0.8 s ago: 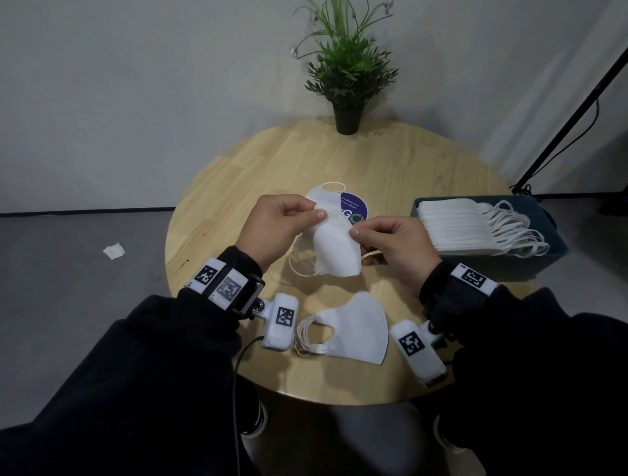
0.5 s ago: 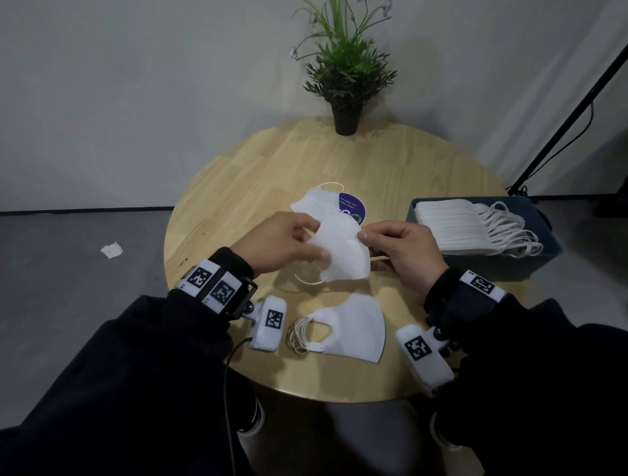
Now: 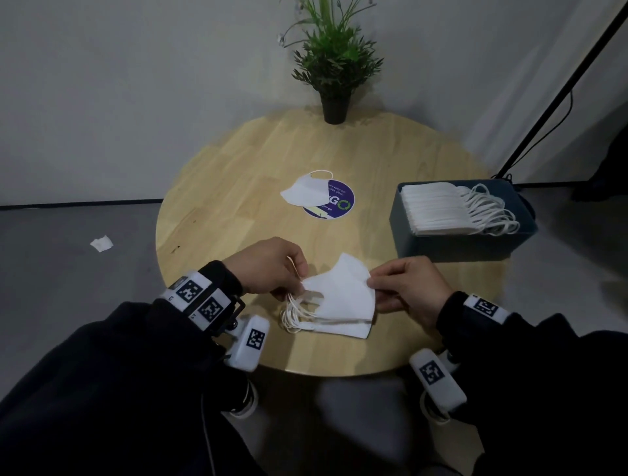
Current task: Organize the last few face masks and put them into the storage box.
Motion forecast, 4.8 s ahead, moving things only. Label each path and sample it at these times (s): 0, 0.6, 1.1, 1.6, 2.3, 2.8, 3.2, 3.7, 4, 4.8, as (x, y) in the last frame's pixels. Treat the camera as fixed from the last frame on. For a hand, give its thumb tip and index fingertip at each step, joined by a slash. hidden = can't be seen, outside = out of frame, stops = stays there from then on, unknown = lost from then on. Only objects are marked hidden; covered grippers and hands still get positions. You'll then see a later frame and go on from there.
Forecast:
white face mask: (342, 290) (344, 305) (345, 305) (350, 308) (345, 309) (345, 309) (345, 309) (345, 309) hidden hidden
white face mask: (307, 191) (307, 191) (307, 191) (307, 191) (310, 193) (330, 240) (332, 213) (343, 274) (343, 295) (343, 304)
left hand: (299, 293)/(298, 279) (296, 300)/(301, 296) (293, 300)/(302, 299) (333, 304)/(344, 297) (293, 226)/(298, 204) (311, 241)/(314, 244) (311, 238)/(311, 233) (299, 273)/(289, 276) (303, 290)/(295, 292) (303, 300)/(297, 295)
right hand: (368, 285)/(370, 284) (368, 308)/(373, 298) (369, 309)/(374, 298) (363, 307)/(360, 293) (355, 274)/(356, 277) (334, 258)/(336, 221) (352, 230)/(355, 233) (363, 287)/(373, 290) (366, 305)/(374, 313) (368, 312)/(380, 319)

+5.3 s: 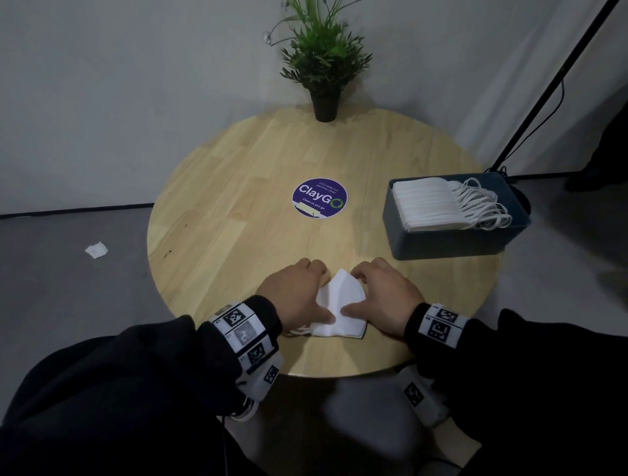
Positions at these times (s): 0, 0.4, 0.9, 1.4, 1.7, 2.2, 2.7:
small stack of white face masks: (341, 309) (341, 306) (409, 224) (554, 171) (523, 193) (512, 206) (385, 174)
dark teal storage box of masks: (454, 216) (454, 216) (454, 216) (454, 216) (454, 216) (444, 217) (338, 188)
left hand: (331, 320)/(322, 274) (333, 318)/(317, 301) (370, 228)/(366, 222) (530, 177)/(527, 170) (501, 186)/(501, 201) (428, 172)/(395, 154) (307, 147)/(307, 168)
right hand: (342, 309)/(353, 275) (343, 305)/(349, 260) (414, 220)/(422, 218) (547, 177)/(553, 175) (530, 189)/(533, 183) (531, 184)/(511, 202) (401, 156)/(376, 179)

